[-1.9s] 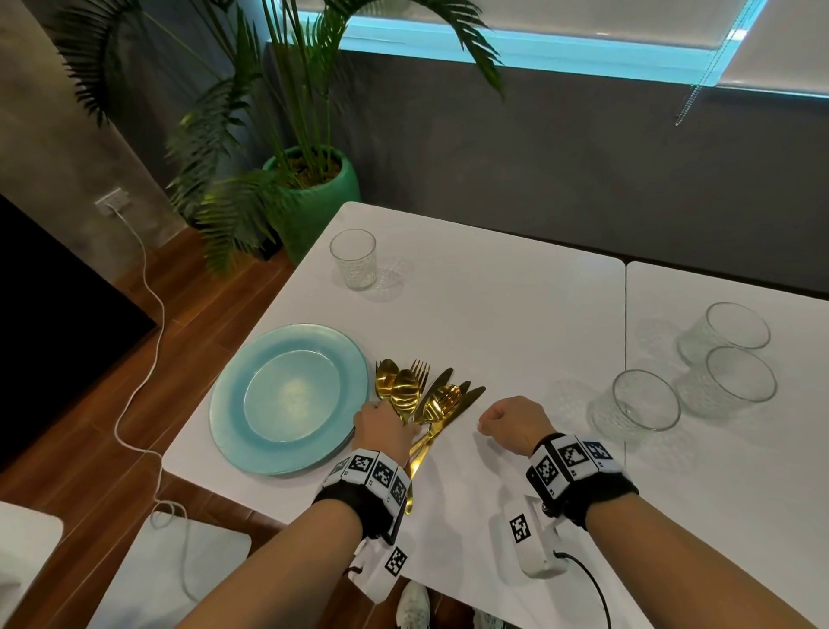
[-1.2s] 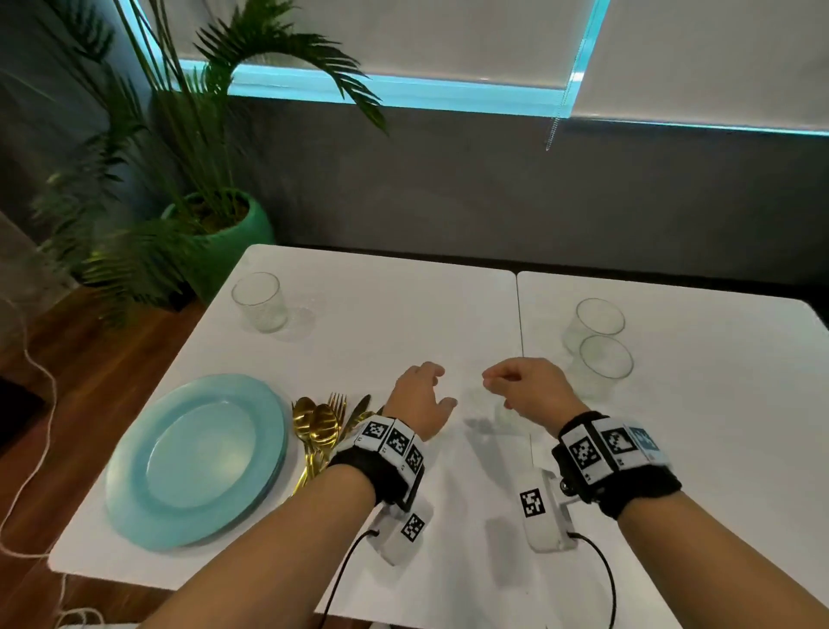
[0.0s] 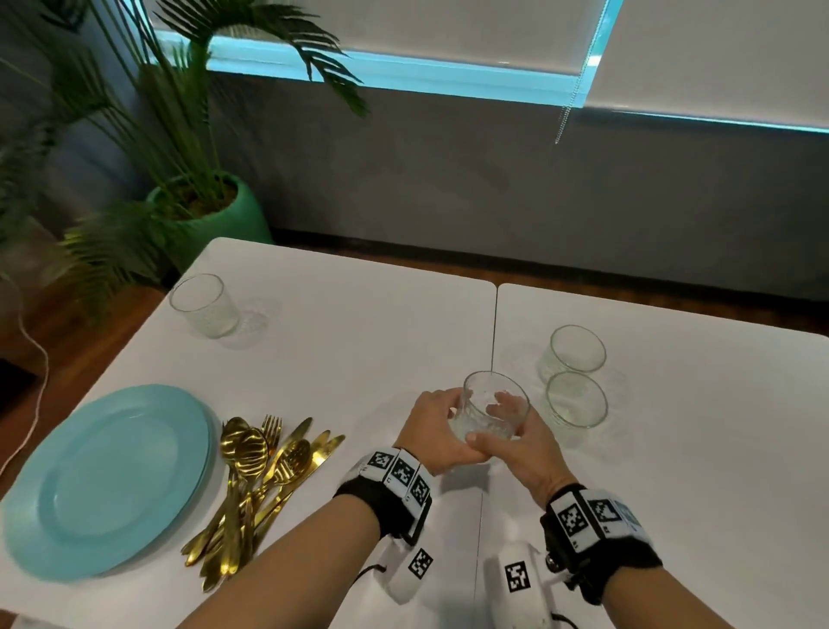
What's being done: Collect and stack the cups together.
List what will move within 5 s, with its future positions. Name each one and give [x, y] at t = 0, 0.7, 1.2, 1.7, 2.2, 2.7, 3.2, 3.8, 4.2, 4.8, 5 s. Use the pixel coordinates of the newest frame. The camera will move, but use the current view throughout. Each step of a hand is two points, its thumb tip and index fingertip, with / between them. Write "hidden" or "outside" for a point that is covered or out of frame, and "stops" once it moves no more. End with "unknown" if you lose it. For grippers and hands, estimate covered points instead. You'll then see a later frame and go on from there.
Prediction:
clear drinking glass: [206, 306] [206, 306] [208, 305] [217, 334] [234, 341] [244, 351] stops
clear drinking glass: [490, 409] [339, 321] [294, 321] [269, 346] [284, 355] [294, 362] stops
clear drinking glass: [573, 405] [573, 405] [573, 405] [573, 405] [573, 405] [573, 405] [573, 405] [569, 408] [548, 409] [395, 322] [344, 297]
clear drinking glass: [573, 354] [573, 354] [573, 354] [573, 354] [573, 354] [573, 354] [573, 354] [573, 354] [573, 354] [559, 350] [462, 338]
left hand: [494, 449]/[480, 413] [226, 313]/[163, 311] [231, 321]/[191, 311] [235, 357]/[204, 335] [247, 364]/[217, 340] [256, 376]/[226, 347] [286, 342]/[224, 282] [593, 457]/[553, 393] [576, 443]/[537, 398] [417, 353]/[380, 309] [366, 327]/[328, 285]
right hand: [464, 440]/[490, 396] [320, 347]/[349, 314] [277, 347]/[307, 315] [254, 377]/[287, 338] [272, 387]/[304, 343] [279, 392]/[315, 349] [348, 389]/[384, 333] [664, 434]/[677, 415] [611, 411]/[633, 393] [527, 369]/[568, 355] [441, 366]/[469, 333]

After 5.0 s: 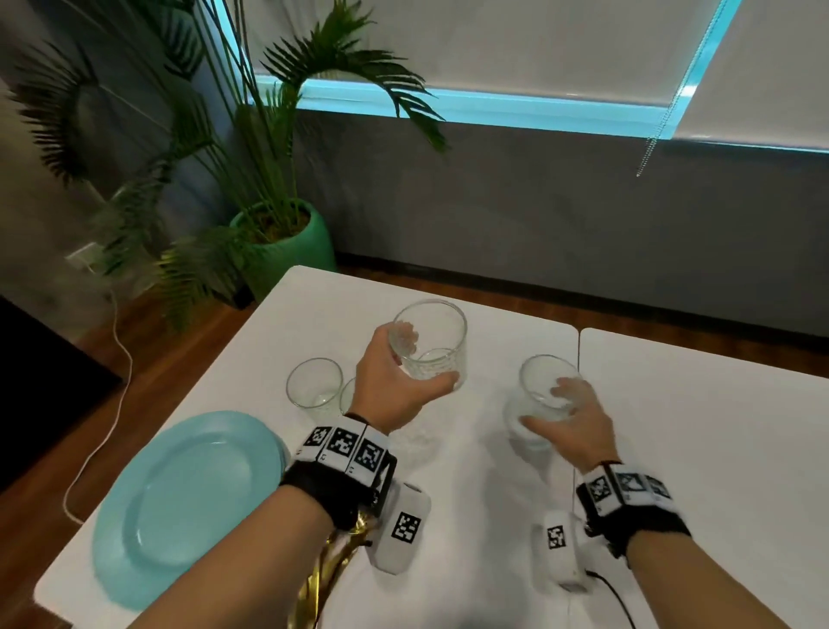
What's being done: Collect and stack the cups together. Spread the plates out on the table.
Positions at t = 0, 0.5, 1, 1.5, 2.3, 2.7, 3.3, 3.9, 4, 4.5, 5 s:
clear drinking glass: [429, 342] [277, 313] [286, 333] [305, 343] [333, 345] [342, 347] stops
clear drinking glass: [547, 390] [418, 370] [420, 368] [421, 368] [397, 358] stops
turquoise plate: [189, 506] [189, 506] [189, 506] [189, 506] [189, 506] [189, 506] [189, 506] [209, 496] [212, 496] [189, 487] [241, 427]
left hand: [453, 378]/[414, 330] [300, 332]/[262, 303] [302, 356]/[277, 324] [315, 373]/[298, 337] [295, 373]/[314, 348] [294, 378]/[322, 354] [201, 406]/[215, 385] [132, 538]/[108, 555] [134, 531]/[112, 552] [99, 518]/[84, 511] [144, 461]/[135, 442]
right hand: [524, 420]/[554, 385] [400, 402]/[431, 365] [403, 401]/[431, 361] [407, 400]/[435, 360] [417, 389]/[417, 360] [420, 392]/[414, 361] [373, 393]/[376, 361] [249, 530]/[268, 500] [241, 529]/[268, 497] [242, 520]/[256, 513] [286, 427]/[323, 399]

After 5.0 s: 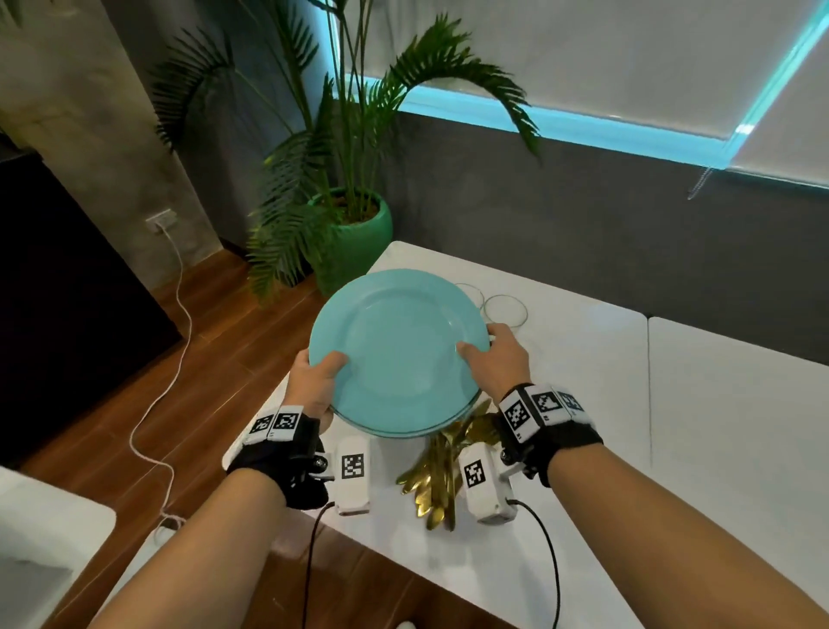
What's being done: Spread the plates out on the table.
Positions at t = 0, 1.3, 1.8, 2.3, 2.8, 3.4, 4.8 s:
turquoise plate: [399, 350] outside outside outside outside stops
turquoise plate: hidden [705, 373] [704, 380] [710, 397] [746, 450] [735, 415] [680, 373]
turquoise plate: hidden hidden hidden hidden hidden [628, 362] [700, 420]
left hand: [347, 358]/[333, 346] [713, 329]/[691, 340] [714, 336]/[689, 343] [723, 352]/[700, 357] [746, 393]/[731, 408] [593, 332]/[572, 344] [638, 366]/[628, 376]
right hand: [463, 341]/[481, 329] outside outside outside outside outside/[821, 457] [813, 434]/[789, 440]

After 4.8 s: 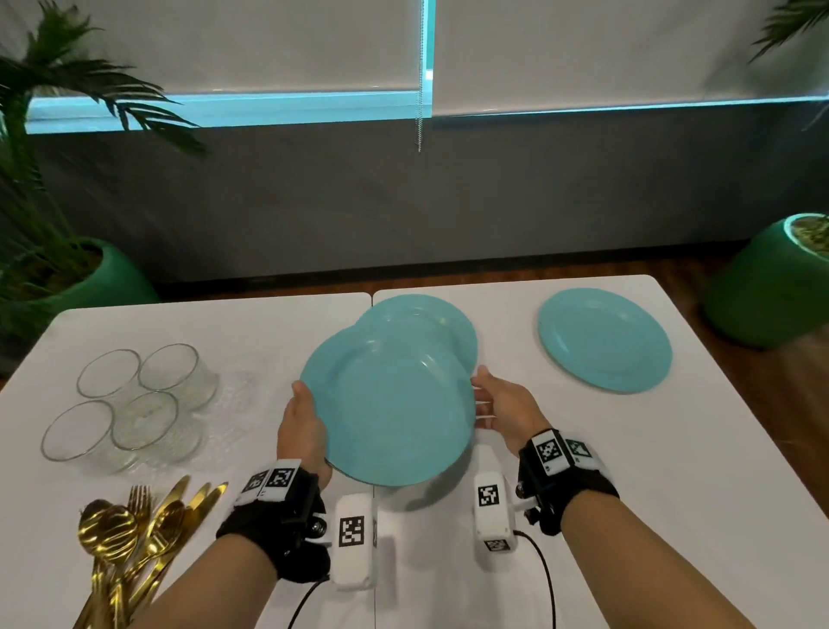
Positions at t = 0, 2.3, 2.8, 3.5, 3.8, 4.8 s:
turquoise plate: [387, 402] [668, 511] [679, 507] stops
turquoise plate: hidden [456, 468] [467, 533] [431, 591] [424, 589] [425, 580]
left hand: [295, 382]/[313, 386] [360, 412]/[378, 413] [373, 466]/[389, 470] [343, 523]/[357, 552] [337, 521]/[350, 552] [343, 507]/[355, 536]
right hand: [475, 372]/[463, 385] [753, 624]/outside [566, 529]/[552, 533] [522, 572]/[517, 552] [516, 565]/[510, 554] [522, 570]/[515, 567]

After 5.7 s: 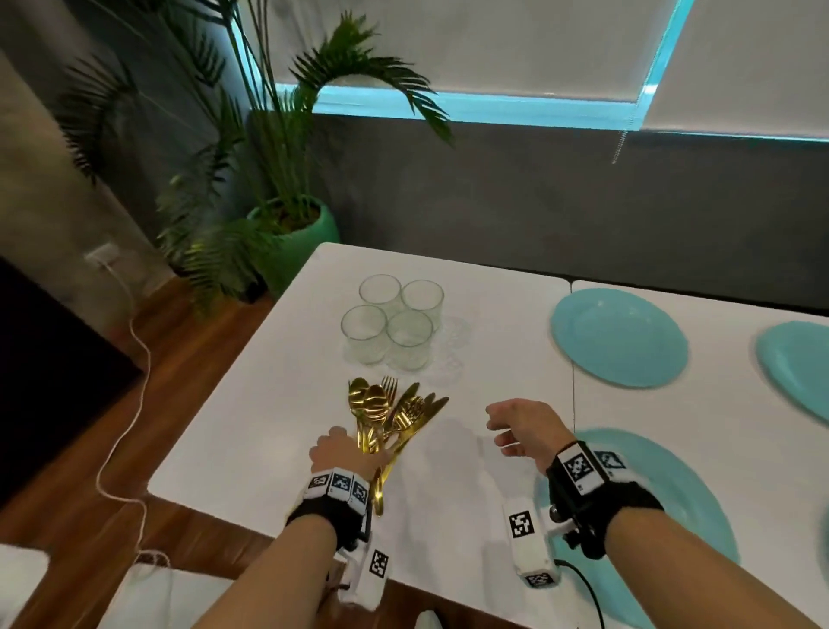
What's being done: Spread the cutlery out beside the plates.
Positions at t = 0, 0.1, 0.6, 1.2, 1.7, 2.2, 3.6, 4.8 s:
bunch of gold cutlery: [374, 428] [374, 428] [376, 419] [368, 413] [401, 399] [503, 391] [551, 426] [456, 425]
gold fork: hidden hidden hidden hidden hidden hidden [589, 416] [526, 491]
left hand: [392, 443]/[343, 441] [396, 439]/[351, 442] [375, 430]/[362, 448] [383, 418]/[363, 440] [392, 409]/[387, 411] [518, 396]/[519, 403] [556, 434]/[574, 444] [465, 426]/[473, 423]
right hand: [491, 412]/[489, 417] [485, 415]/[483, 421] [491, 425]/[488, 430] [512, 435]/[506, 438] [504, 431]/[497, 432] [507, 388]/[512, 403] [568, 417]/[564, 428] [526, 478]/[534, 481]

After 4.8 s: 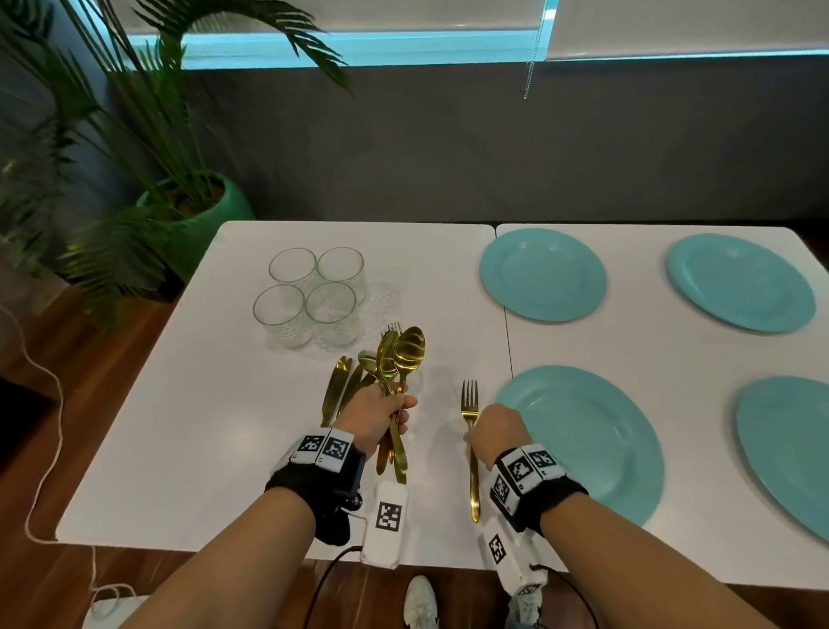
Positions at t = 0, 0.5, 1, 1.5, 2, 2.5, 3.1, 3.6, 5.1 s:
bunch of gold cutlery: [392, 396] [425, 389] [455, 380] [469, 365] [508, 356] [539, 353] [537, 357] [550, 361] [643, 364]
gold fork: [471, 444] [486, 472] stops
gold spoon: hidden hidden [469, 361] [599, 324] [692, 442] [663, 438] [663, 441] [667, 447] [667, 447]
left hand: [402, 394]/[410, 389] [436, 395]/[447, 387] [472, 392]/[467, 385] [479, 375]/[487, 375] [516, 361]/[525, 357] [548, 360]/[554, 356] [543, 362]/[551, 359] [559, 363]/[569, 361] [657, 360]/[660, 366]
right hand: [471, 430]/[481, 431] [428, 373]/[438, 381] [461, 371]/[472, 378] [593, 325]/[594, 329] [702, 432]/[692, 447] [668, 439]/[661, 441] [664, 436]/[671, 448] [665, 404]/[660, 405] [732, 455]/[739, 456]

